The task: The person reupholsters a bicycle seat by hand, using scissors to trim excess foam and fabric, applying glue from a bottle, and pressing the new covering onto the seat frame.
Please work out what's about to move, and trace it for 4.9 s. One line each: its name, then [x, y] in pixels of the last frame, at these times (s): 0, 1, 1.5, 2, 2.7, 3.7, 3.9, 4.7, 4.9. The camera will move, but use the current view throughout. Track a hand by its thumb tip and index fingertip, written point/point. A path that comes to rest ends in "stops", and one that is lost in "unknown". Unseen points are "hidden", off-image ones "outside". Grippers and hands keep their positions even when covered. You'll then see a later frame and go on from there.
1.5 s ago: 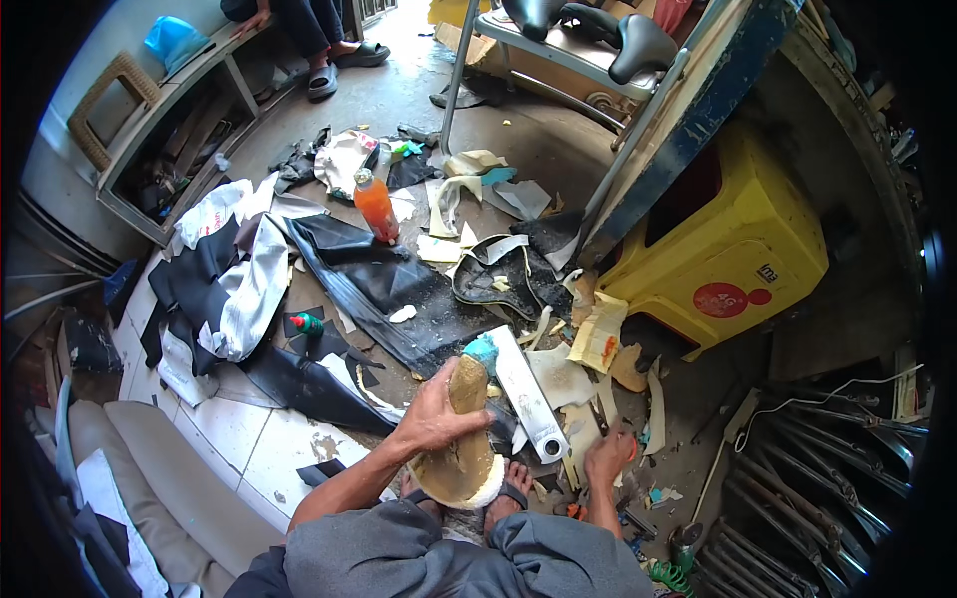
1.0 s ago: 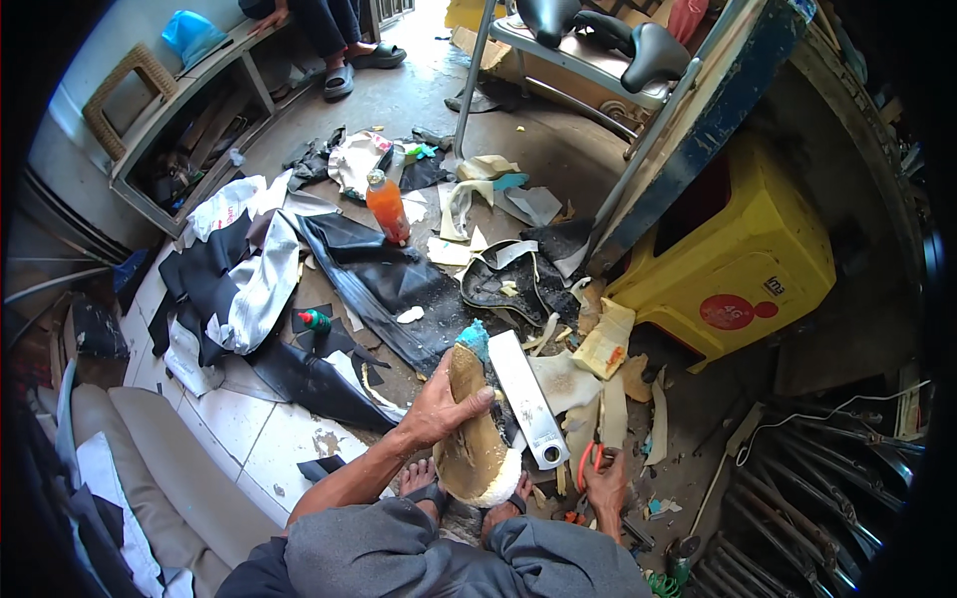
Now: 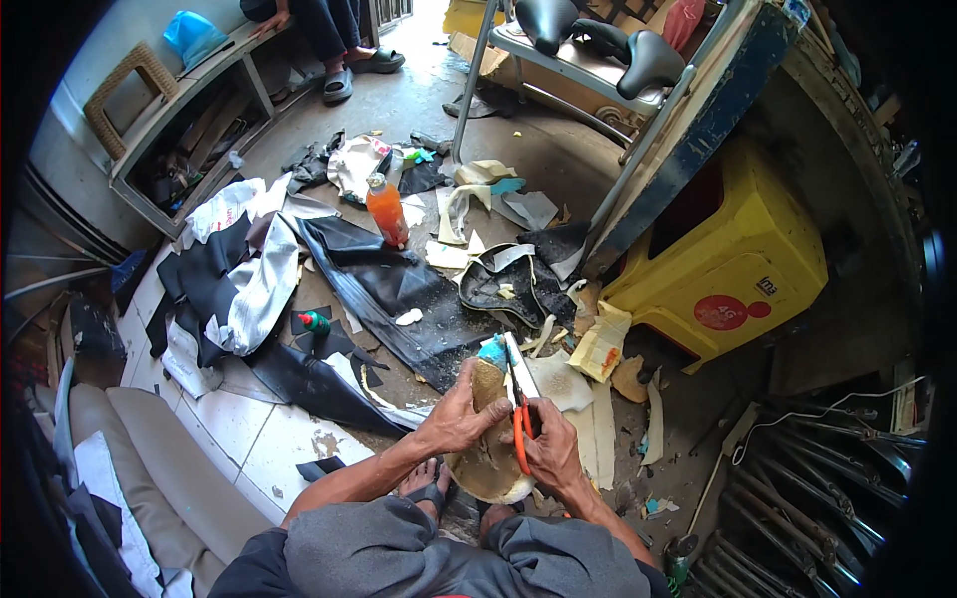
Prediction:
foam-padded bicycle saddle: [489, 441] [416, 387] [409, 376] [385, 399] [424, 413] [474, 433] [465, 400] [454, 401] [449, 393]
orange-handled scissors: [520, 419] [555, 415] [563, 417] [543, 406] [611, 418] [609, 432] stops
flat metal rasp bar: [522, 374] [522, 374] [522, 374] [522, 374] [522, 374] [522, 374] [512, 375] [499, 375] [501, 351]
left hand: [508, 404]/[475, 357] [485, 419]/[478, 365] [476, 416]/[479, 368] [470, 402]/[459, 358] [480, 387]/[454, 351] [441, 420]/[423, 411] [430, 403]/[438, 431] [410, 402]/[426, 414] [406, 398]/[423, 407]
right hand: [500, 437]/[523, 405] [545, 447]/[573, 413] [566, 450]/[582, 413] [542, 433]/[566, 400] [608, 425]/[629, 417] [495, 408]/[501, 380] [522, 386]/[536, 365] [511, 423]/[522, 378] [512, 408]/[510, 369]

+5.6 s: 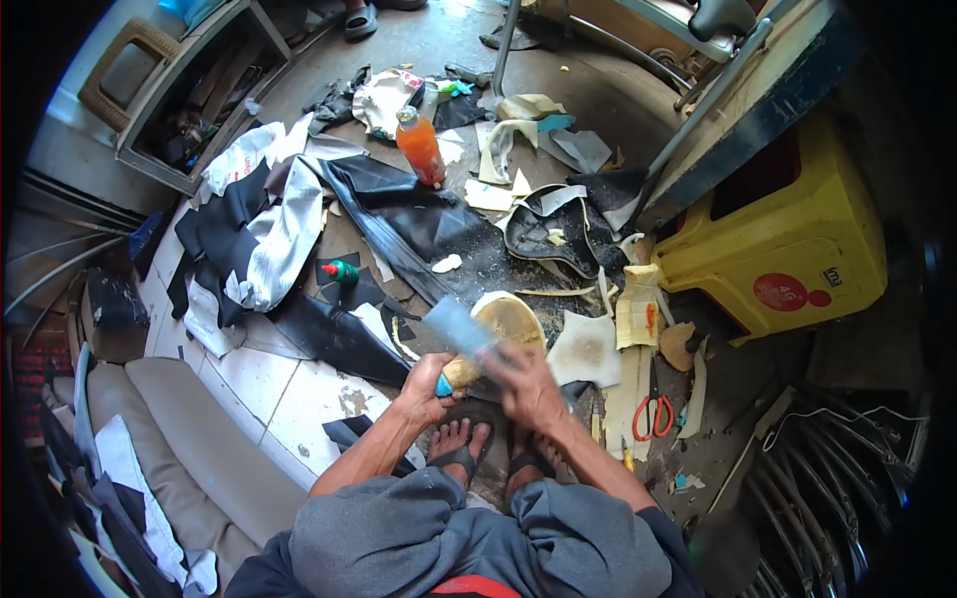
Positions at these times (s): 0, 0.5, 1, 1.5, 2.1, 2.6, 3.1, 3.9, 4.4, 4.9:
foam-padded bicycle saddle: [496, 335] [499, 333] [496, 332] [499, 331] [492, 354] [494, 353] [493, 351] [495, 339] [495, 338] [502, 329]
flat metal rasp bar: [476, 342] [471, 338] [463, 344] [468, 340] [503, 320] [507, 320] [508, 317] [483, 325] [481, 325] [466, 337]
right hand: [509, 387]/[482, 354] [515, 381]/[482, 351] [512, 379]/[478, 346] [519, 379]/[482, 351] [529, 362]/[494, 328] [540, 362]/[504, 333] [535, 358]/[504, 327] [529, 371]/[497, 340] [523, 374]/[493, 342] [517, 376]/[482, 350]

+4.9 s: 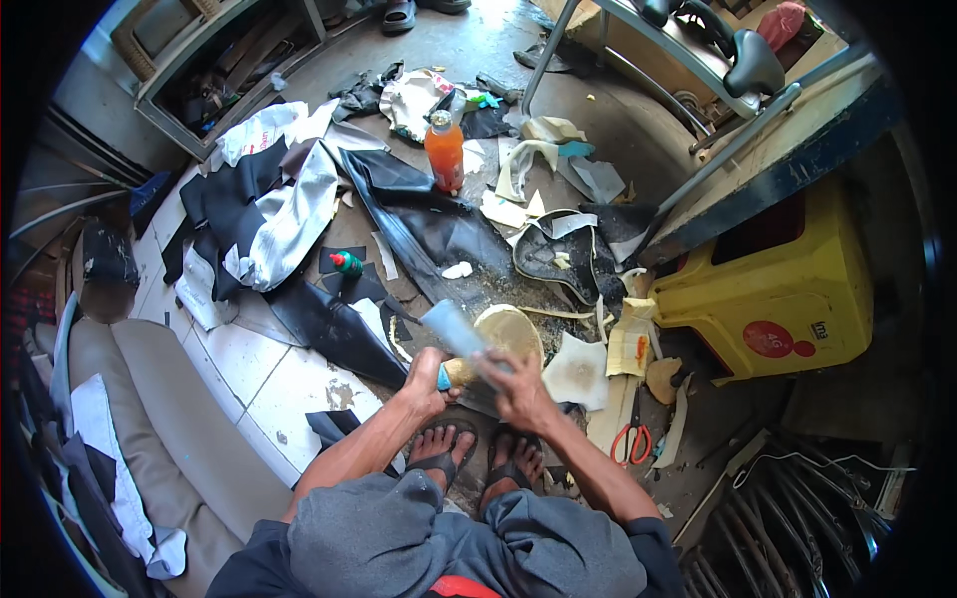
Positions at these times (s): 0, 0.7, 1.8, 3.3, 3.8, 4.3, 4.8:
foam-padded bicycle saddle: [499, 341] [485, 363] [499, 341] [476, 319] [482, 351] stops
flat metal rasp bar: [470, 344] [507, 328] [469, 344] [607, 362] [576, 327] [520, 331] [523, 333]
left hand: [446, 349]/[461, 354] [443, 351]/[461, 359] [446, 352]/[462, 357] [449, 367]/[446, 359] [458, 334]/[476, 338] [438, 330]/[475, 332] [431, 334]/[479, 329]
right hand: [508, 389]/[478, 359] [522, 380]/[494, 344] [513, 391]/[483, 358] [575, 387]/[596, 364] [554, 389]/[575, 346] [517, 394]/[512, 346] [514, 394]/[509, 346]

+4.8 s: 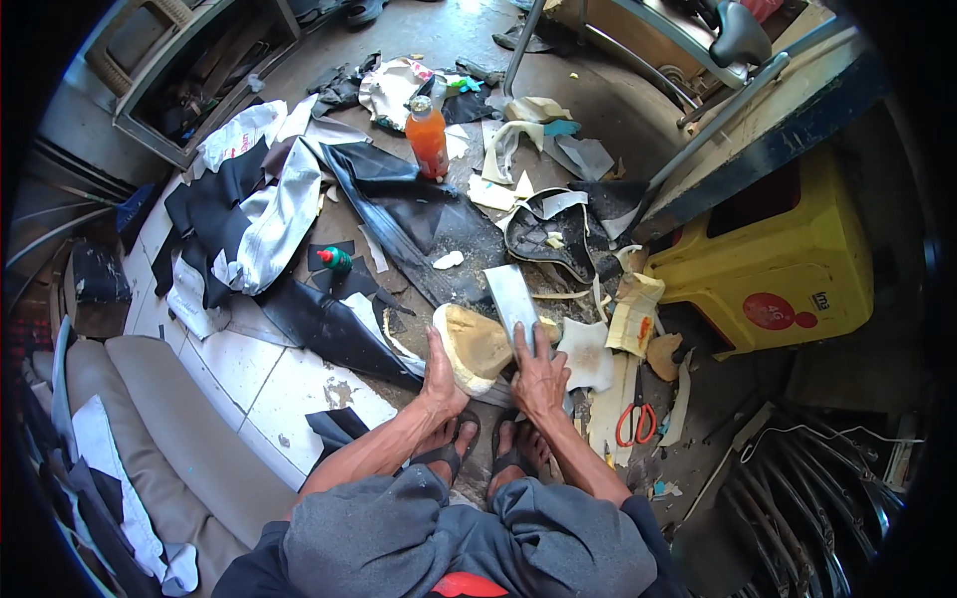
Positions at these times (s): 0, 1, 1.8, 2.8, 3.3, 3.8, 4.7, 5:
foam-padded bicycle saddle: [478, 344] [480, 346] [484, 358] [484, 358] [484, 358] [517, 363] [529, 361] [603, 362]
flat metal rasp bar: [519, 318] [522, 318] [585, 327] [616, 343] stops
yellow foam piece with orange stain: [636, 314] [636, 314] [636, 314] [636, 314] [636, 314] [636, 314] [576, 313] [516, 362]
left hand: [425, 326]/[474, 317] [428, 326]/[472, 317] [462, 325]/[444, 307] [435, 177]/[460, 182] [439, 274]/[436, 242] [484, 371]/[479, 325] [482, 361]/[455, 329] [508, 357]/[505, 337]
right hand: [513, 381]/[505, 332] [513, 385]/[503, 335] [565, 345]/[582, 322] [681, 311]/[718, 263] [588, 346]/[595, 333] [662, 420]/[672, 415] [590, 334]/[598, 317] [523, 386]/[531, 366]

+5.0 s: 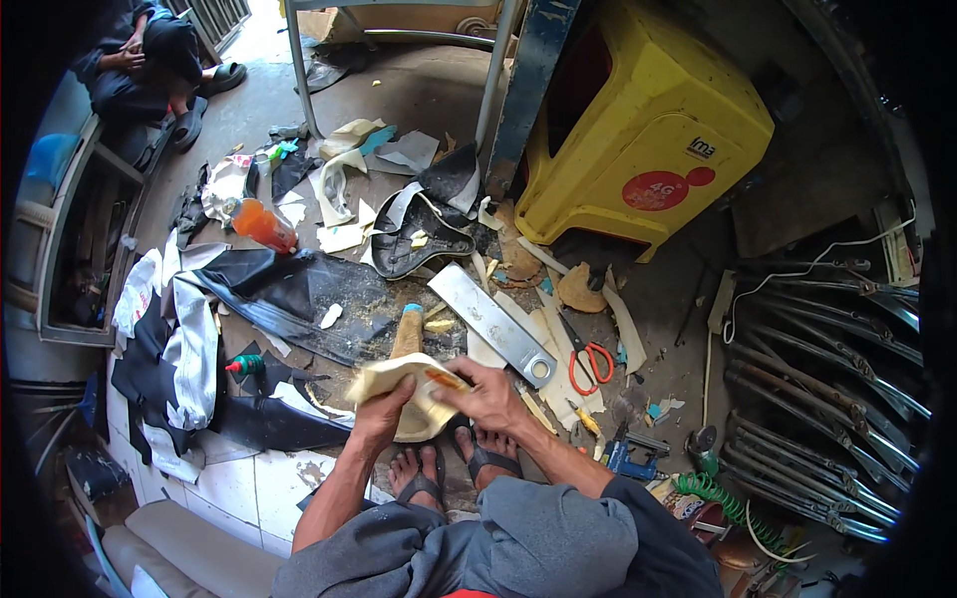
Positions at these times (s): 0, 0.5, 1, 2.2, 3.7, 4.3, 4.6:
foam-padded bicycle saddle: [410, 356] [410, 356] [410, 356] [410, 356] [401, 405] [404, 394] [404, 394]
yellow foam piece with orange stain: [408, 381] [328, 364] [295, 358] stops
worn tan foam sheet: [517, 260] [509, 265] [535, 236] [340, 345] [423, 348] stops
left hand: [410, 378]/[408, 358] [319, 359]/[323, 350] [335, 382]/[330, 374] [342, 363]/[344, 348] [402, 381]/[384, 362] [434, 392]/[423, 356] [433, 395]/[418, 359]
right hand: [436, 397]/[438, 374] [523, 294]/[519, 279] [556, 258]/[558, 247] [583, 300]/[606, 282] [443, 341]/[443, 337] [439, 338]/[443, 330] [424, 337]/[436, 324]

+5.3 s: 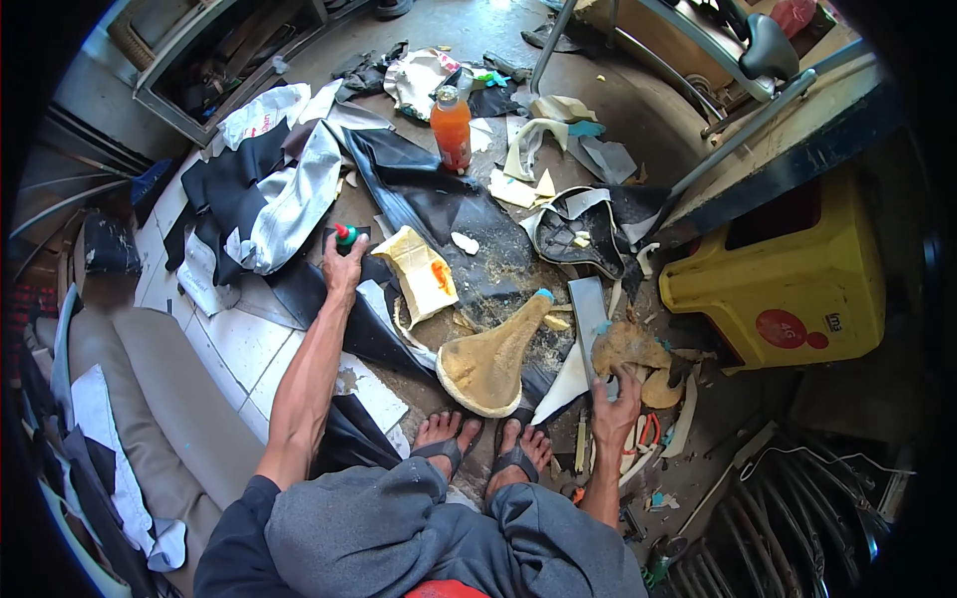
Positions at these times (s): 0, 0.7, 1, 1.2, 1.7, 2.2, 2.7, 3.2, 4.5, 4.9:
plastic bottle of orange glue: [450, 130] [450, 130] [450, 130] [450, 130] [450, 130] [449, 135] [455, 113] [460, 91] [517, 307] [501, 324]
small yellow foam scrap: [555, 321] [555, 321] [555, 321] [555, 321] [555, 321] [555, 321] [555, 321] [552, 328] [603, 314] [588, 305]
left hand: [367, 236]/[344, 231] [351, 238]/[332, 233] [360, 256]/[333, 248] [378, 295]/[357, 281] [459, 164]/[415, 141] [442, 139]/[427, 135] [447, 182]/[427, 173] [470, 114]/[440, 98] [501, 345]/[494, 305] [480, 358]/[478, 321]
right hand: [599, 380]/[614, 365] [578, 379]/[582, 372] [615, 383]/[622, 374] [638, 392]/[646, 385] [634, 389]/[640, 380] [626, 392]/[634, 379] [636, 365]/[639, 354] [557, 347]/[560, 326] [602, 323]/[602, 309] [594, 316]/[592, 301]

